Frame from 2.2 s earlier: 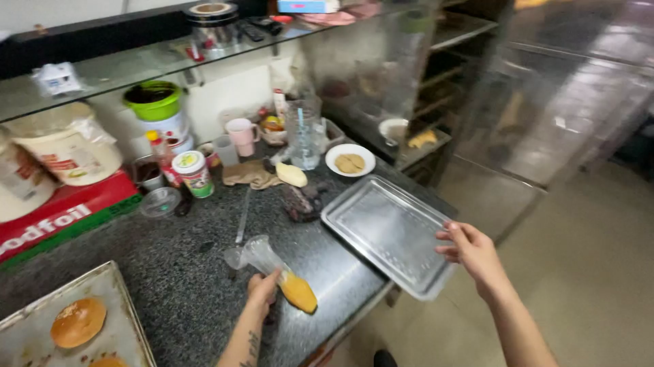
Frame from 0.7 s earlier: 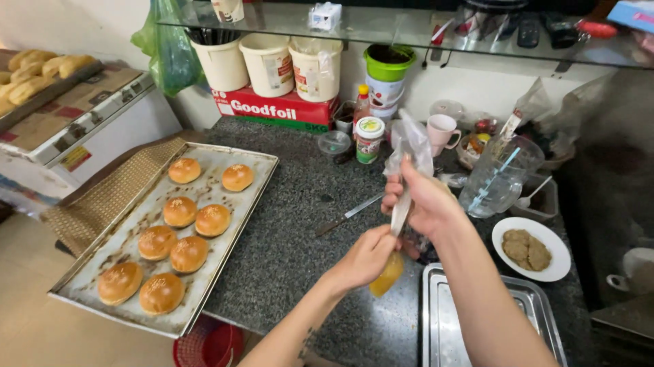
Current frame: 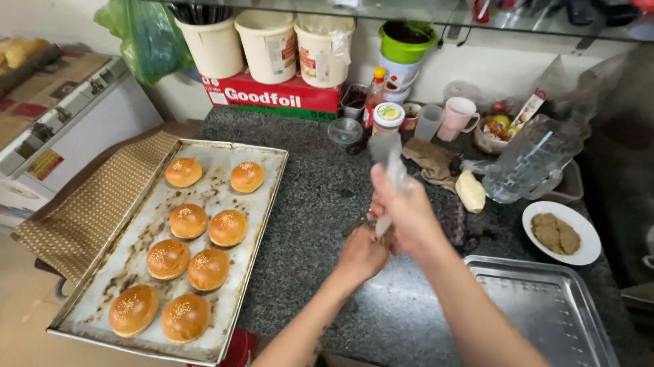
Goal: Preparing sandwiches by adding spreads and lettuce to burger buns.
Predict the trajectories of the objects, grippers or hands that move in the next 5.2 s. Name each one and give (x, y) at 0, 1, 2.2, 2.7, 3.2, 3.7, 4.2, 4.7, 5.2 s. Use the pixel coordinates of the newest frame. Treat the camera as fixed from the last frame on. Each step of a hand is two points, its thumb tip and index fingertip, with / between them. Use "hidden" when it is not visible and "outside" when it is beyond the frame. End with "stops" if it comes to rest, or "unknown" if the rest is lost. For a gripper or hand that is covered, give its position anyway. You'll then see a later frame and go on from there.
piping bag of yellow spread: (384, 209) (338, 227) (295, 245) (309, 240) (327, 234) (333, 234) (322, 243) (217, 315) outside
left hand: (395, 235)/(392, 253) (334, 185)/(352, 214) (253, 207)/(281, 236) (275, 197)/(298, 229) (295, 191)/(322, 224) (294, 191)/(315, 218) (280, 208)/(305, 230) (152, 304)/(191, 313) outside
right hand: (374, 165)/(379, 185) (365, 253)/(369, 216) (350, 247)/(346, 239) (364, 247)/(360, 258) (377, 248)/(374, 256) (397, 255)/(393, 256) (384, 257)/(381, 258) (304, 281)/(300, 283) (174, 343)/(185, 290)

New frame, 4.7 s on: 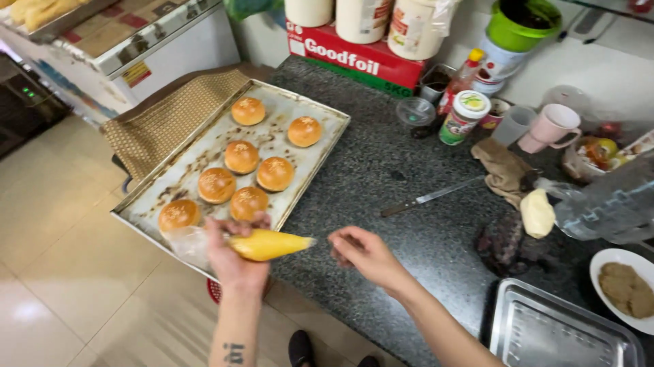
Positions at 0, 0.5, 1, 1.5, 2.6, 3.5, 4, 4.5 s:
piping bag of yellow spread: (250, 245) (116, 274) (137, 240) (357, 231) (511, 285) (441, 227) (338, 216) (190, 211)
sesame burger bun: (214, 239) (204, 235) (242, 226) (413, 258) (573, 310) (541, 290) (420, 265) (229, 244)
left hand: (199, 215)/(229, 234) (56, 262)/(83, 269) (87, 214)/(114, 227) (349, 184)/(361, 218) (527, 236)/(518, 292) (427, 173)/(443, 209) (299, 174)/(323, 195) (139, 180)/(168, 194)
right hand: (337, 242)/(331, 242) (207, 257)/(226, 215) (254, 247)/(269, 209) (423, 285)/(427, 232) (570, 339)/(583, 283) (550, 314)/(557, 262) (417, 280)/(438, 244) (215, 267)/(242, 229)

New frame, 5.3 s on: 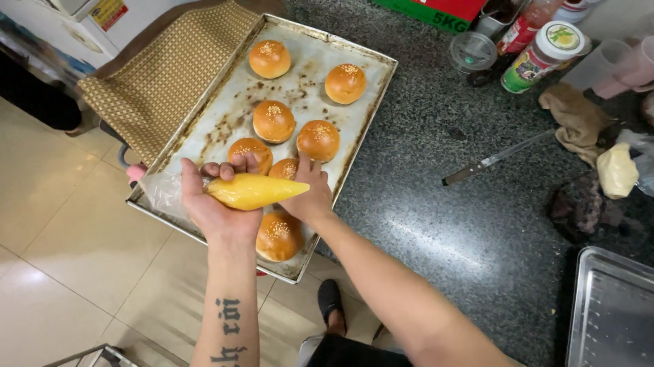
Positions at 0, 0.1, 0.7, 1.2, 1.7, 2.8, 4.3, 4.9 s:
piping bag of yellow spread: (237, 191) (237, 191) (426, 193) (540, 243) (521, 203) (316, 184) (328, 170) (530, 223)
sesame burger bun: (287, 172) (294, 170) (497, 224) (564, 249) (558, 243) (427, 197) hidden (290, 189)
sesame burger bun: (318, 141) (318, 141) (318, 141) (318, 141) (318, 141) (318, 141) (428, 180) (569, 238)
left hand: (176, 161)/(209, 174) (174, 160)/(209, 174) (387, 141)/(421, 179) (567, 204)/(563, 252) (519, 150)/(532, 208) (248, 152)/(287, 156) (265, 128)/(309, 142) (554, 185)/(554, 227)
right hand: (273, 195)/(300, 152) (276, 189)/(309, 147) (497, 245)/(513, 193) (592, 267)/(576, 208) (604, 267)/(584, 205) (434, 209)/(443, 164) (423, 199)/(437, 152) (588, 268)/(577, 199)

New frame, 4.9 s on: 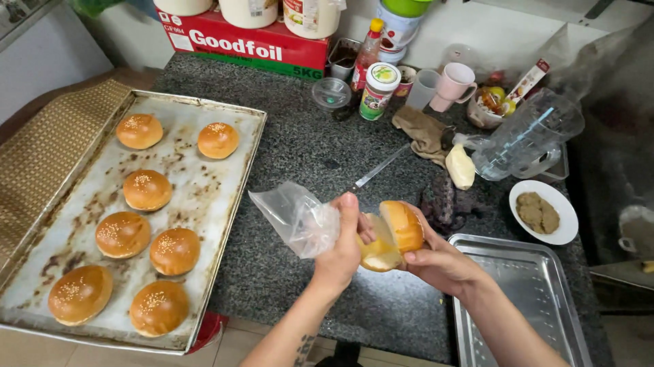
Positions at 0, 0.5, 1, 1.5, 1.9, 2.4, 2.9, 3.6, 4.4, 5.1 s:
piping bag of yellow spread: (342, 232) (329, 217) (315, 245) (272, 234) (155, 257) (52, 314) outside outside (208, 264) (185, 272)
sesame burger bun: (393, 234) (397, 237) (392, 234) (370, 231) (283, 204) (196, 196) stops
sesame burger bun: (81, 295) (81, 295) (81, 295) (81, 295) (81, 295) (81, 295) (74, 295) (164, 251) (302, 250) (294, 247)
left hand: (347, 196)/(365, 230) (312, 171)/(343, 207) (303, 197)/(329, 240) (244, 188)/(276, 216) (79, 237)/(122, 240) outside/(3, 306) outside outside (189, 221)/(235, 247) (143, 232)/(200, 261)
right hand: (406, 256)/(398, 199) (419, 257)/(408, 200) (412, 252)/(402, 198) (392, 249)/(384, 193) (282, 217)/(298, 175) (184, 213)/(208, 179) (55, 314)/(73, 259) (152, 275)/(161, 220) (316, 271)/(303, 212) (310, 264)/(294, 208)

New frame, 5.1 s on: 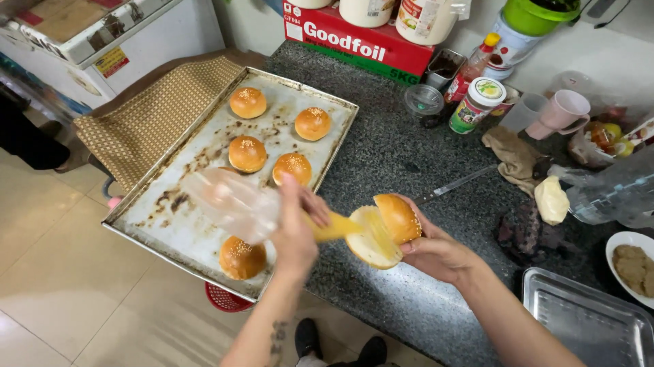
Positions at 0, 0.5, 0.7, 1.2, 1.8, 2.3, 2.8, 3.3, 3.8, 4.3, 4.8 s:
piping bag of yellow spread: (301, 222) (292, 237) (265, 230) (122, 267) (101, 281) (108, 266) (271, 208) (375, 228) (357, 213) (357, 241) (316, 226)
sesame burger bun: (383, 230) (372, 225) (360, 224) (233, 211) (196, 230) stops
sesame burger bun: (218, 187) (218, 187) (218, 187) (218, 187) (216, 184) (222, 171) (365, 223) (427, 243) (426, 239) (425, 234) (411, 232)
left hand: (278, 180)/(313, 217) (267, 193)/(300, 228) (234, 185)/(274, 211) (35, 263)/(76, 256) (22, 283)/(53, 272) (26, 264)/(65, 256) (233, 173)/(270, 187) (379, 191)/(401, 227) (331, 168)/(361, 204) (346, 196)/(372, 237) (295, 180)/(325, 202)
right hand: (403, 248)/(391, 194) (392, 239)/(378, 189) (380, 238)/(367, 190) (214, 229)/(244, 184) (206, 193)/(229, 164) (209, 186)/(239, 148) (364, 243)/(371, 199) (440, 264)/(432, 209) (447, 260)/(440, 202) (444, 254)/(436, 198) (432, 250)/(422, 201)

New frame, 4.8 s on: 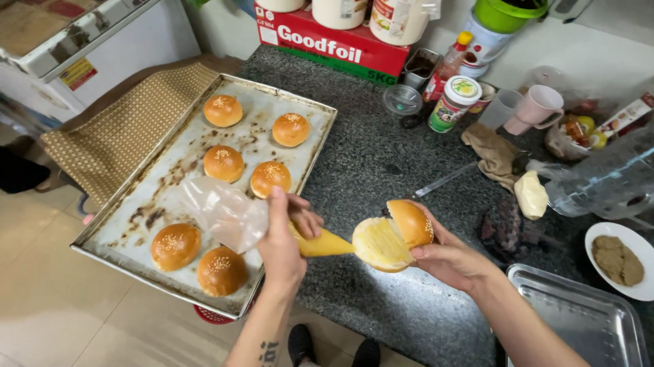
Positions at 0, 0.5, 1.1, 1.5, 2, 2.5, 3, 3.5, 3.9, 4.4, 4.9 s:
piping bag of yellow spread: (294, 236) (140, 260) (97, 274) (98, 273) (209, 235) (376, 226) (394, 211) (384, 240) (338, 220) (271, 211) (161, 228)
sesame burger bun: (393, 236) (252, 185) (203, 199) stops
sesame burger bun: (223, 163) (223, 163) (223, 163) (216, 157) (317, 191) (435, 248) (457, 244) (442, 237) (422, 234) (377, 217) (237, 138)
left hand: (270, 190)/(303, 211) (51, 245)/(90, 247) (18, 273)/(44, 268) (20, 270)/(47, 268) (139, 210)/(171, 219) (358, 184)/(382, 210) (396, 169)/(411, 194) (396, 204)/(407, 235) (325, 172)/(357, 207) (228, 168)/(265, 180) (87, 209)/(113, 207)
right hand: (415, 254)/(404, 203) (242, 202)/(266, 157) (199, 177)/(219, 148) (212, 173)/(232, 133) (316, 205)/(321, 171) (446, 272)/(436, 222) (484, 275)/(462, 214) (463, 264)/(447, 205) (438, 251)/(432, 197) (391, 230)/(385, 186) (230, 153)/(248, 118)

